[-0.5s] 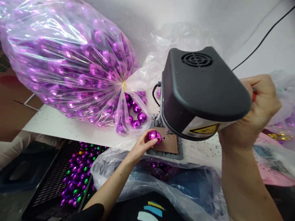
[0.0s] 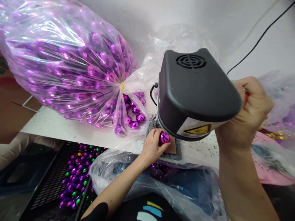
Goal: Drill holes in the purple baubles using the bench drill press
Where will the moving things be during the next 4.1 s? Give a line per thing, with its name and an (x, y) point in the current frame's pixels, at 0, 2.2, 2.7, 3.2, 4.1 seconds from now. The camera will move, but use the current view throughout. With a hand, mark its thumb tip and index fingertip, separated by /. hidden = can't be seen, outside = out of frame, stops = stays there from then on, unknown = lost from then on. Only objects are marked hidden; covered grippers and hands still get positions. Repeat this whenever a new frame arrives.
purple faceted bauble: (164, 138) (163, 139) (150, 174) hidden hidden
purple faceted bauble: (141, 118) (141, 118) (141, 118) (136, 125) (165, 137)
left hand: (168, 141)/(165, 133) (168, 145)/(166, 134) (141, 120)/(142, 115) (134, 124)/(134, 118) (169, 141)/(166, 131)

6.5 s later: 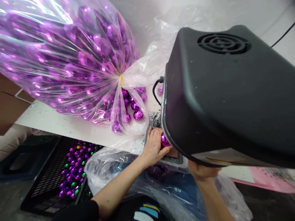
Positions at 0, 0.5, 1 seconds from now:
red drill press feed handle: (240, 172) outside outside
purple faceted bauble: (165, 140) (164, 152) hidden
left hand: (172, 145)/(170, 135) (167, 157)/(167, 144) (141, 114)/(138, 112)
right hand: (191, 153)/(196, 161) (269, 127)/(249, 123) (260, 125)/(251, 126)

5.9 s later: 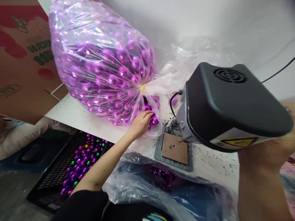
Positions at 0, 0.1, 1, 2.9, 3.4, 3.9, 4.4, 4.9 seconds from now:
red drill press feed handle: hidden hidden (289, 114) hidden (235, 179) (279, 162) outside outside
purple faceted bauble: hidden (155, 122) (173, 142) (179, 144) (179, 144) (180, 144) (172, 170) hidden
left hand: (150, 119)/(153, 114) (158, 123)/(157, 117) (173, 143)/(171, 136) (182, 152)/(180, 143) (182, 151)/(179, 144) (181, 152)/(180, 141) (154, 128)/(153, 125) (147, 119)/(147, 114)
right hand: (261, 107)/(251, 113) (260, 107)/(251, 113) (261, 100)/(252, 110) unknown

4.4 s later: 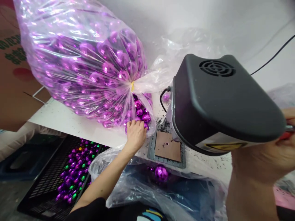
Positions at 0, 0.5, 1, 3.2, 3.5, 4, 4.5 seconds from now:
red drill press feed handle: (287, 132) (284, 130) (285, 129) (260, 168) (290, 134) (287, 135) (276, 108)
purple faceted bauble: hidden (138, 122) (161, 141) (170, 143) (168, 162) hidden hidden
left hand: (146, 127)/(146, 123) (136, 119)/(138, 113) (165, 143)/(164, 136) (174, 149)/(172, 138) (173, 176)/(168, 149) (145, 121)/(150, 115) (158, 141)/(159, 135)
right hand: (261, 111)/(246, 117) (251, 110)/(245, 117) (260, 111)/(245, 116) (245, 146)/(235, 141) (272, 117)/(243, 120) (262, 115)/(243, 122) (253, 93)/(242, 105)

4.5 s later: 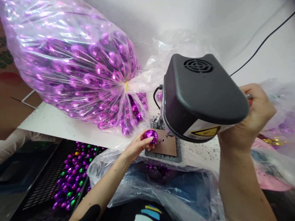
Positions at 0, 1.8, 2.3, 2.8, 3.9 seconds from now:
red drill press feed handle: (250, 99) hidden (215, 162) (229, 156) hidden
purple faceted bauble: (151, 138) (165, 140) (165, 140) (166, 140) hidden
purple faceted bauble: hidden (143, 118) (143, 118) (143, 118) (140, 126)
left hand: (154, 138)/(155, 133) (170, 144)/(168, 139) (171, 145)/(167, 136) (170, 143)/(167, 134) (145, 132)/(142, 118)

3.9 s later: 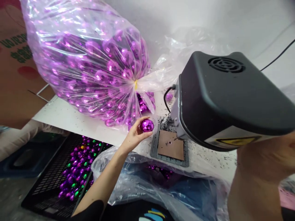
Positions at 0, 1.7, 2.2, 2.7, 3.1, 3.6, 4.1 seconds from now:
red drill press feed handle: hidden (236, 171) (226, 170) (256, 155) outside outside outside
purple faceted bauble: (147, 126) (170, 145) (170, 146) (173, 142) (173, 168) hidden hidden
left hand: (151, 132)/(149, 117) (177, 147)/(174, 137) (178, 146)/(175, 137) (176, 146)/(174, 137) (178, 178)/(172, 150) (142, 124)/(143, 120) (152, 131)/(155, 125)
right hand: (276, 110)/(255, 117) (219, 161)/(219, 160) (215, 160)/(212, 159) unknown

